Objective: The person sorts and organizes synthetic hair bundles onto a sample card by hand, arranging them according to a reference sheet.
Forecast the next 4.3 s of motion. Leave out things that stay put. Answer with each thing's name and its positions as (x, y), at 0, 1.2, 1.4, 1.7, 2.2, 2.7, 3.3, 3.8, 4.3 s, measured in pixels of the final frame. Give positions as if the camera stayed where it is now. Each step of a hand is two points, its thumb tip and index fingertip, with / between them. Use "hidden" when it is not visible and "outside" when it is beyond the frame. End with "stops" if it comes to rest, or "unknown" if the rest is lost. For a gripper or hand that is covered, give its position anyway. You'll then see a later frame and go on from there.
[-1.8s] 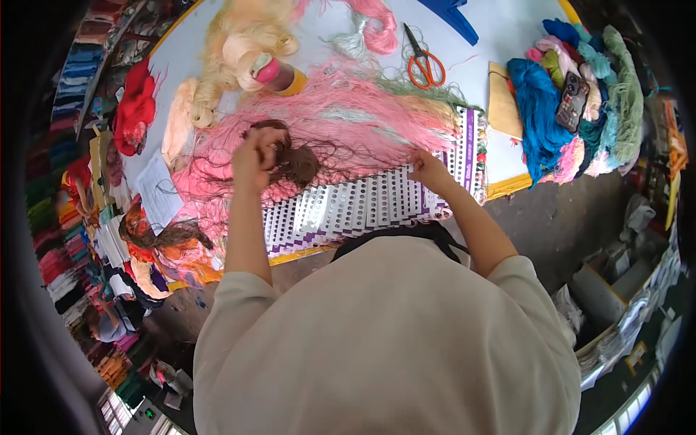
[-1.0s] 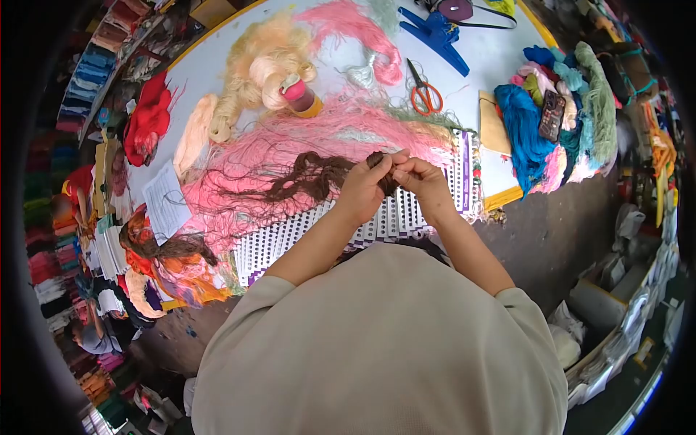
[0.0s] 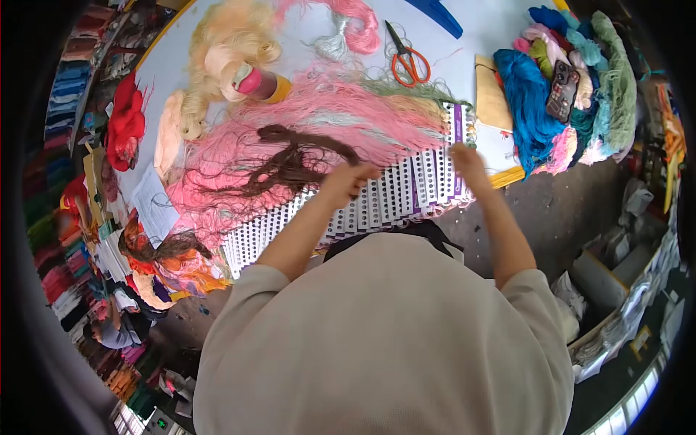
dark brown fiber bundle: (299, 158) (320, 146) (319, 147) (320, 150) (284, 159) (262, 220) (310, 181) (330, 162) (324, 159)
left hand: (367, 166)/(370, 170) (399, 157)/(398, 154) (405, 160)/(411, 158) (415, 169)/(416, 165) (217, 150)/(230, 147) (295, 192)/(327, 177) (269, 163)/(275, 162) (408, 163)/(407, 167) (418, 160)/(416, 164)
right hand: (460, 156)/(457, 152) (413, 164)/(413, 161) (411, 162)/(410, 159) (413, 160)/(409, 151) (401, 175)/(403, 163) (344, 208)/(345, 198) (533, 178)/(538, 185) (458, 152)/(456, 149) (425, 154)/(425, 151)

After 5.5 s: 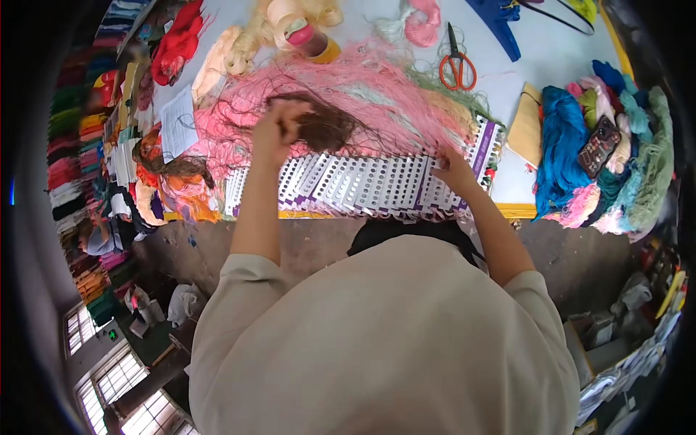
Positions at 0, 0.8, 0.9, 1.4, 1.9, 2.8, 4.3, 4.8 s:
dark brown fiber bundle: (320, 124) (302, 160) (305, 157) (309, 148) (294, 125) (360, 124) (314, 144) (326, 141)
left hand: (284, 103)/(298, 105) (381, 163)/(407, 155) (385, 164)/(409, 151) (371, 135)/(384, 137) (332, 120)/(341, 123) (445, 151)/(444, 153) (393, 136)/(421, 137) (401, 127)/(426, 134)
right hand: (433, 173)/(439, 157) (384, 174)/(385, 168) (385, 173)/(386, 167) (457, 159)/(452, 159) (574, 208)/(572, 202) (457, 156)/(459, 155) (405, 159)/(407, 154) (437, 157)/(433, 160)

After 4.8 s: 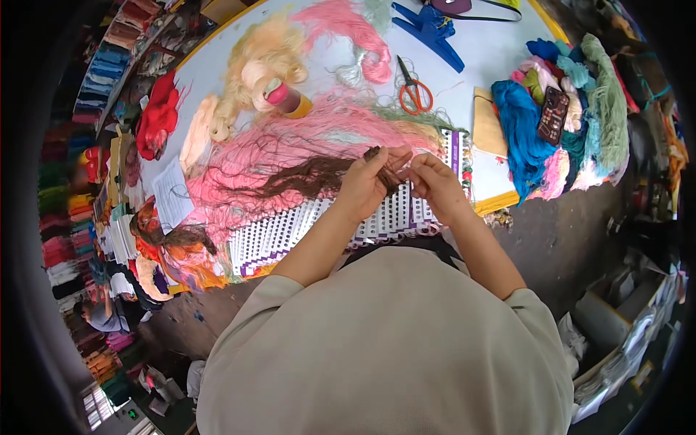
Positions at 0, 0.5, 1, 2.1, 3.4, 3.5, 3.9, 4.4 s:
dark brown fiber bundle: (324, 174) (321, 175) (349, 157) (367, 151) (319, 167) (323, 169) (325, 169) (335, 165)
left hand: (382, 148)/(403, 149) (259, 164)/(265, 162) (422, 165)/(423, 171) (432, 162)/(432, 165) (371, 146)/(391, 142) (378, 150)/(398, 144) (378, 152)/(400, 151) (296, 140)/(306, 139)
right hand: (416, 165)/(413, 169) (586, 185)/(582, 180) (457, 164)/(458, 164) (447, 167)/(447, 165) (409, 167)/(408, 159) (397, 170)/(396, 164) (395, 171)/(395, 167) (563, 187)/(562, 188)

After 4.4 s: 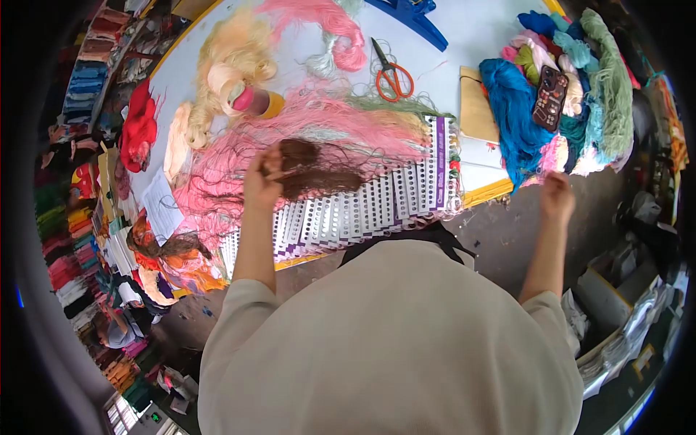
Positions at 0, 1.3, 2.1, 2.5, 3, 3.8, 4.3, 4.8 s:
dark brown fiber bundle: (307, 172) (339, 157) (334, 162) (310, 163) (196, 217) (283, 252) (273, 256) (226, 227)
left hand: (263, 151)/(273, 149) (426, 150)/(428, 156) (437, 173)/(432, 177) (253, 130)/(256, 139) (232, 235)/(240, 225) (261, 276)/(268, 290) (215, 262)/(226, 272) (134, 234)/(141, 238)
right hand: (561, 178)/(560, 180) (438, 162)/(439, 163) (434, 163)/(435, 163) (429, 175)/(435, 163) (385, 193)/(393, 167) (346, 268)/(349, 265) (355, 269)/(362, 263) (405, 260)/(407, 253)

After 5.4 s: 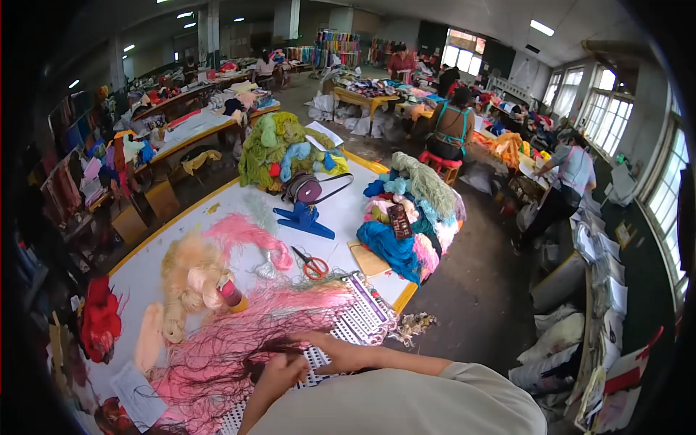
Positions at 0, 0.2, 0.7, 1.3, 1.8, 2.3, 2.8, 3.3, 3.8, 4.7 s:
dark brown fiber bundle: (281, 350) (299, 368) (297, 363) (283, 354) (296, 368) (290, 351) (262, 301) (272, 184) (274, 225) (329, 173)
left hand: (307, 362)/(309, 373) (297, 366)/(295, 377) (312, 365)/(312, 372) (285, 354)/(287, 337) (299, 376)/(304, 378) (278, 359)/(275, 360) (235, 291)/(238, 294) (257, 124)/(260, 128) (271, 256)/(269, 258) (338, 199)/(335, 198)
right hand: (316, 376)/(291, 343) (316, 377)/(307, 369) (304, 353)/(307, 353) (305, 358)/(300, 352) (306, 362)/(303, 356) (319, 345)/(319, 341) (317, 312)/(316, 301) (393, 325)/(394, 318) (408, 314)/(409, 316) (349, 233)/(353, 198)

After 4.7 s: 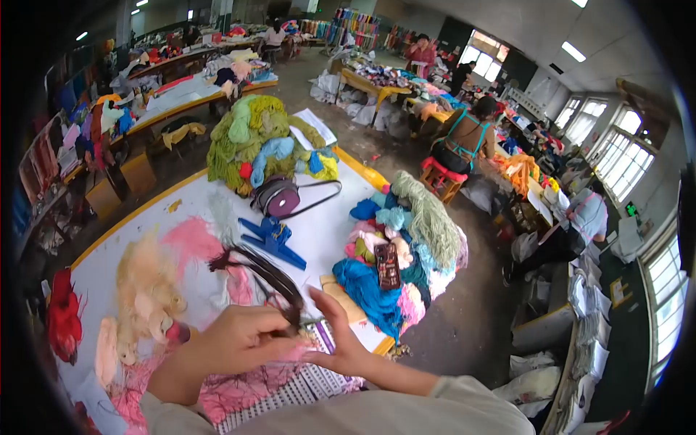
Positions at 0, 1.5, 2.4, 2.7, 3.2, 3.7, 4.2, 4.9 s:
dark brown fiber bundle: (272, 277) (162, 389) (127, 378) (186, 278) (231, 234) (224, 241) (220, 263) (219, 307)
right hand: (304, 358)/(317, 300) (278, 332)/(275, 329) (255, 354)/(255, 351) (321, 378)/(324, 377) (358, 377)/(361, 377) (352, 372)/(353, 373) (357, 374)/(355, 372) (323, 378)/(321, 375)

